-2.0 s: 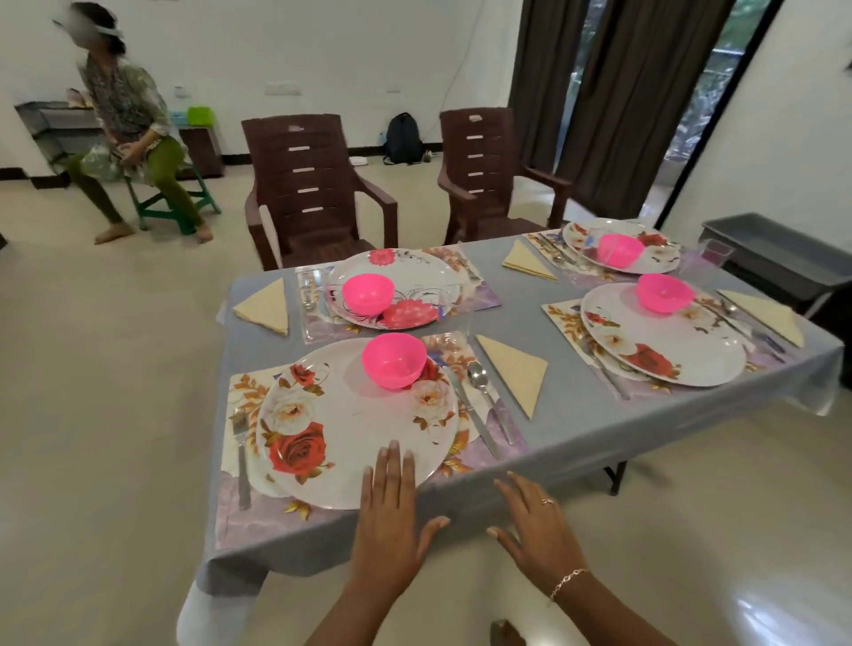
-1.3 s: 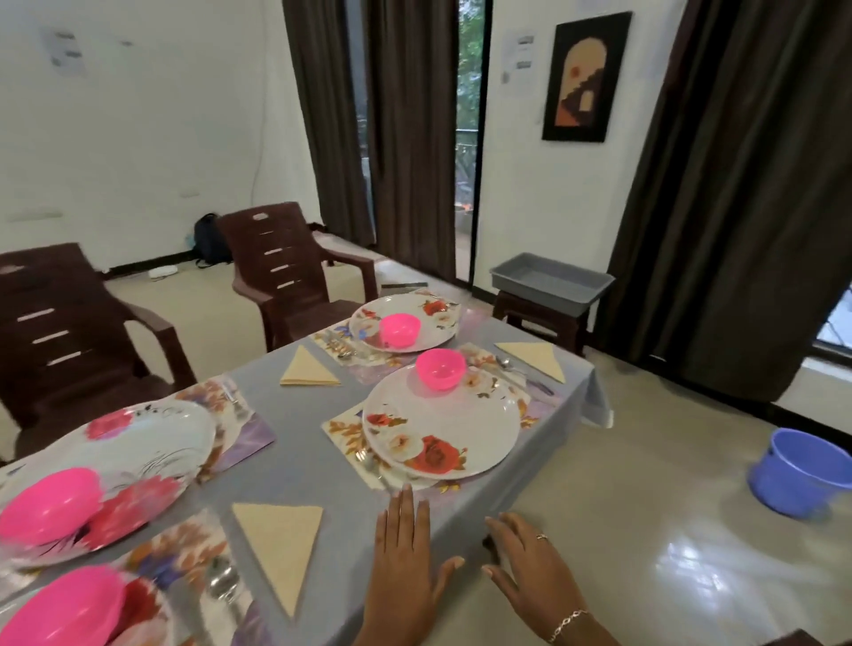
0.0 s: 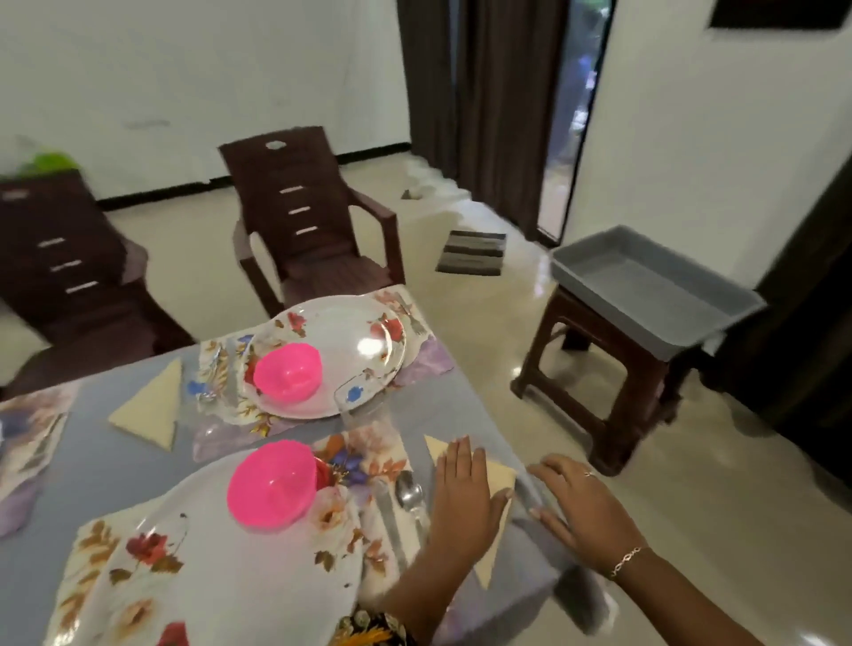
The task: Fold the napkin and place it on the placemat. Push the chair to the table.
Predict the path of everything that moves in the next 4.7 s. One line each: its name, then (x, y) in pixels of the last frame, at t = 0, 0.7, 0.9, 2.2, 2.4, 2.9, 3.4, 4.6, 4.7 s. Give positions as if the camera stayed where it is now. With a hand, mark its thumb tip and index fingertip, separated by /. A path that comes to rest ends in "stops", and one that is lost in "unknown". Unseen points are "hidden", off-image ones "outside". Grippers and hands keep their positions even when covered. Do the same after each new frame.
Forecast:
brown plastic armchair: (309, 233) (309, 233) (309, 233) (309, 233) (309, 233) (309, 233) (305, 231) (325, 244) (328, 245)
left hand: (505, 476)/(479, 475) (552, 357)/(515, 361) (532, 314)/(500, 323) (385, 149)/(365, 149) (379, 133)/(360, 133) (357, 103)/(341, 118) (301, 120)/(289, 122) (295, 129)/(298, 136) (295, 127)/(302, 137)
right hand: (523, 499)/(530, 474) (581, 377)/(570, 347) (574, 315)/(559, 301) (398, 154)/(394, 154) (391, 144)/(387, 143) (376, 116)/(372, 120) (332, 124)/(323, 122) (274, 130)/(268, 128) (268, 133)/(263, 130)

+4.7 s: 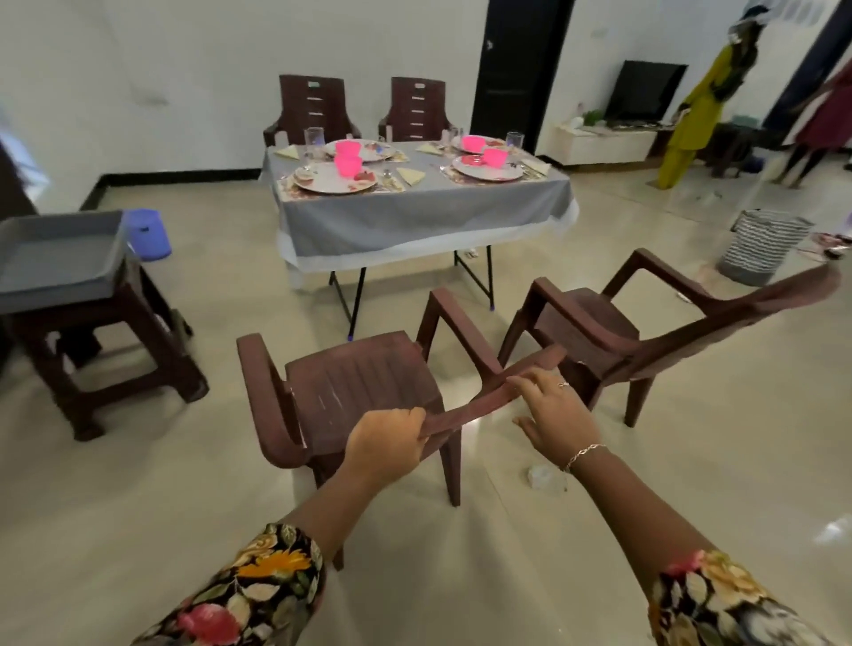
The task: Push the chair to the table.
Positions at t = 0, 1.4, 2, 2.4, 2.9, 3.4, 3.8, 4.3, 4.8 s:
brown plastic armchair: (379, 406) (396, 370) (386, 331) (384, 317) (382, 304) (382, 302) (383, 296) (394, 295) (394, 295)
left hand: (435, 428)/(415, 435) (405, 355)/(405, 358) (387, 285)/(387, 287) (381, 264)/(380, 266) (379, 249)/(379, 250) (380, 244)/(381, 245) (390, 256)/(378, 234) (485, 322)/(481, 286) (687, 383)/(680, 342)
right hand: (514, 417)/(509, 378) (510, 351)/(505, 342) (475, 289)/(469, 281) (462, 270)/(456, 262) (458, 255)/(450, 247) (455, 249)/(449, 242) (461, 261)/(449, 239) (533, 340)/(526, 303) (719, 411)/(729, 367)

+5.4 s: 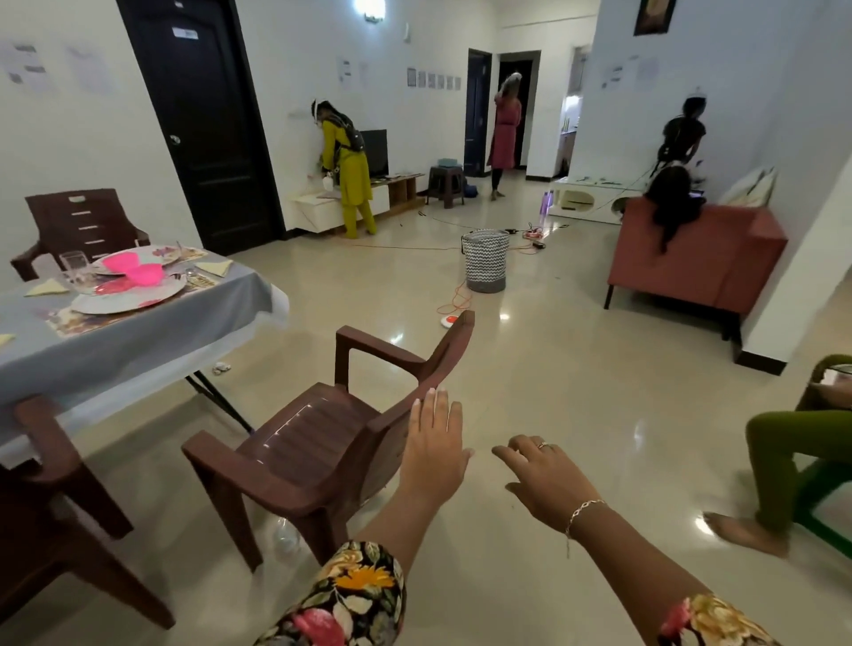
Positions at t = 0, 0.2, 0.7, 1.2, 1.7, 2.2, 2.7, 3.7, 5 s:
brown plastic armchair: (333, 446) (333, 446) (350, 429) (347, 420) (326, 403) (284, 386) (255, 373) (238, 357) (240, 325)
left hand: (468, 480)/(448, 427) (460, 441)/(439, 395) (418, 390)/(415, 386) (403, 385)/(401, 381) (362, 373)/(358, 368) (303, 365)/(301, 361) (265, 352)/(264, 350) (230, 368)/(230, 354) (316, 297)/(298, 286)
right hand: (515, 513)/(501, 458) (502, 448)/(486, 407) (460, 380)/(444, 359) (440, 359)/(431, 362) (403, 354)/(399, 348) (354, 343)/(348, 337) (321, 333)/(313, 329) (282, 321)/(280, 323) (312, 289)/(304, 283)

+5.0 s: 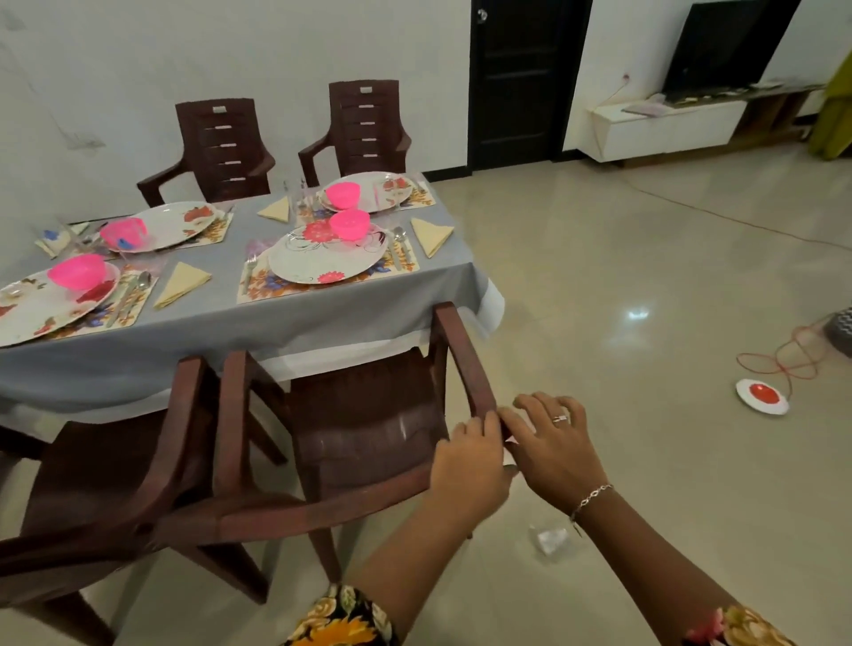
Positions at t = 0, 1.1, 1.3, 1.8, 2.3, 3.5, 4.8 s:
brown plastic armchair: (359, 446) (362, 348) stops
brown plastic armchair: (363, 133) (363, 133) (363, 133) (363, 133) (363, 133) (363, 133) (367, 158)
left hand: (513, 459)/(491, 407) (548, 254)/(533, 246) (532, 221)/(519, 214) (512, 173)/(502, 172) (471, 142)/(462, 143) (404, 68)/(399, 68) (366, 87)/(367, 91)
right hand: (514, 435)/(504, 410) (576, 275)/(568, 254) (558, 239)/(552, 220) (532, 182)/(527, 163) (499, 151)/(493, 140) (428, 91)/(426, 86) (359, 82)/(356, 78)

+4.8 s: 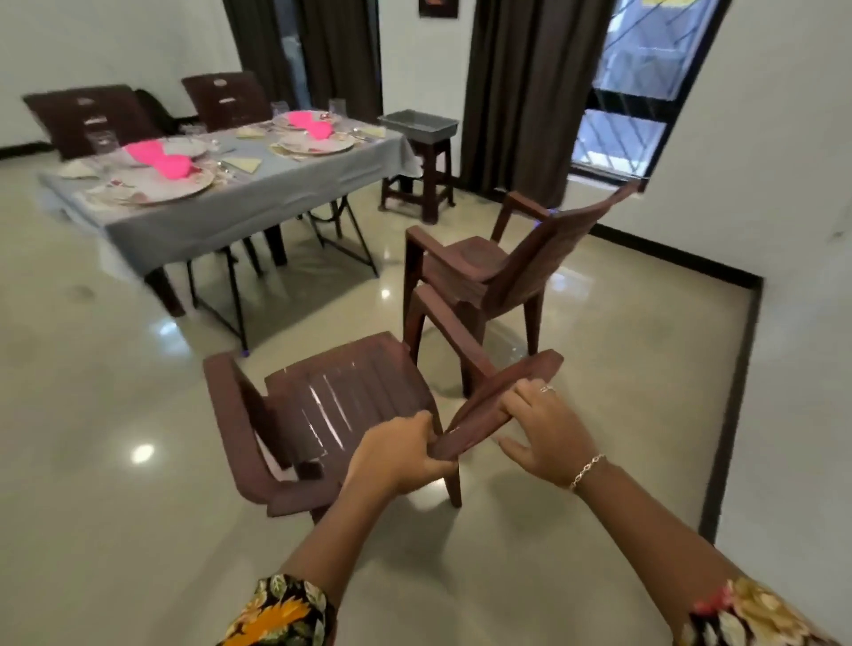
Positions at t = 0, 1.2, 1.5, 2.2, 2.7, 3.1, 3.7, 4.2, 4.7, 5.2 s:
brown plastic armchair: (373, 420) (379, 408) (377, 393) (360, 349) (334, 319) (317, 301) (295, 275) (290, 266) (293, 265) (293, 274)
left hand: (457, 453)/(431, 435) (440, 436)/(414, 440) (451, 402)/(428, 412) (422, 313)/(408, 318) (366, 281)/(357, 282) (330, 258)/(324, 263) (307, 226)/(301, 230) (299, 214)/(294, 219) (300, 216)/(290, 210) (401, 244)/(377, 223)
right hand: (498, 438)/(505, 417) (504, 409)/(495, 404) (506, 378)/(493, 371) (469, 304)/(461, 295) (426, 268)/(420, 258) (400, 248)/(393, 236) (372, 219)/(364, 207) (360, 208)/(354, 197) (361, 204)/(347, 194) (429, 238)/(415, 220)

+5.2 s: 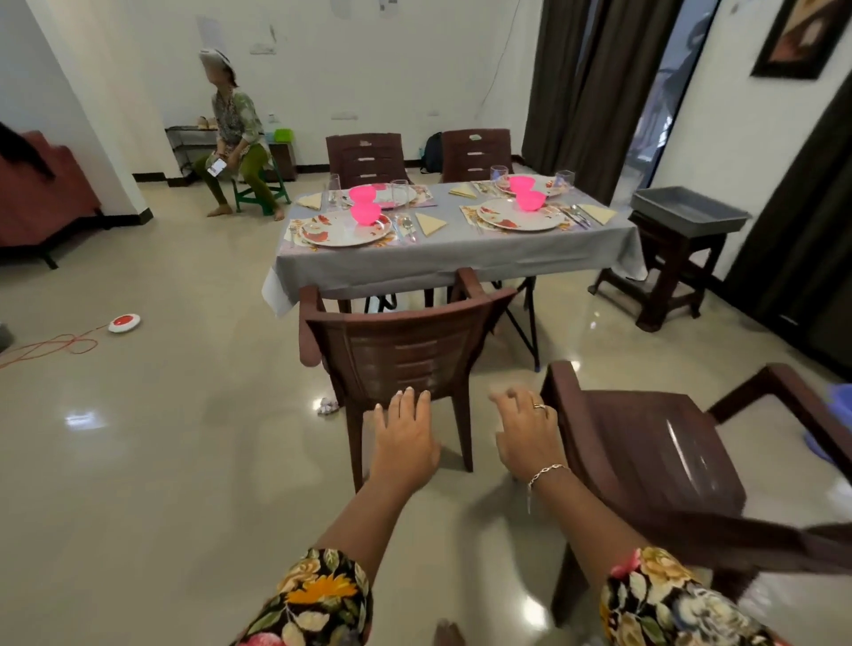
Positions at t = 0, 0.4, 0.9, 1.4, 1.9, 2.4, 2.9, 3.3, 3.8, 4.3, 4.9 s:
brown plastic armchair: (692, 473) (692, 473) outside outside outside (785, 373) (739, 316) (728, 286) (727, 269) (716, 271) (739, 269)
left hand: (439, 432)/(423, 385) (599, 596)/(579, 515) outside outside outside (751, 424)/(768, 409) (796, 325)/(725, 322) (764, 289)/(695, 293) (758, 267)/(678, 279) (707, 280)/(675, 277) (773, 288)/(745, 283)
right hand: (501, 434)/(492, 397) (649, 597)/(641, 540) outside outside outside outside (809, 365)/(795, 312) (775, 326)/(761, 281) (757, 303)/(743, 260) (767, 332)/(730, 281) (814, 336)/(780, 297)

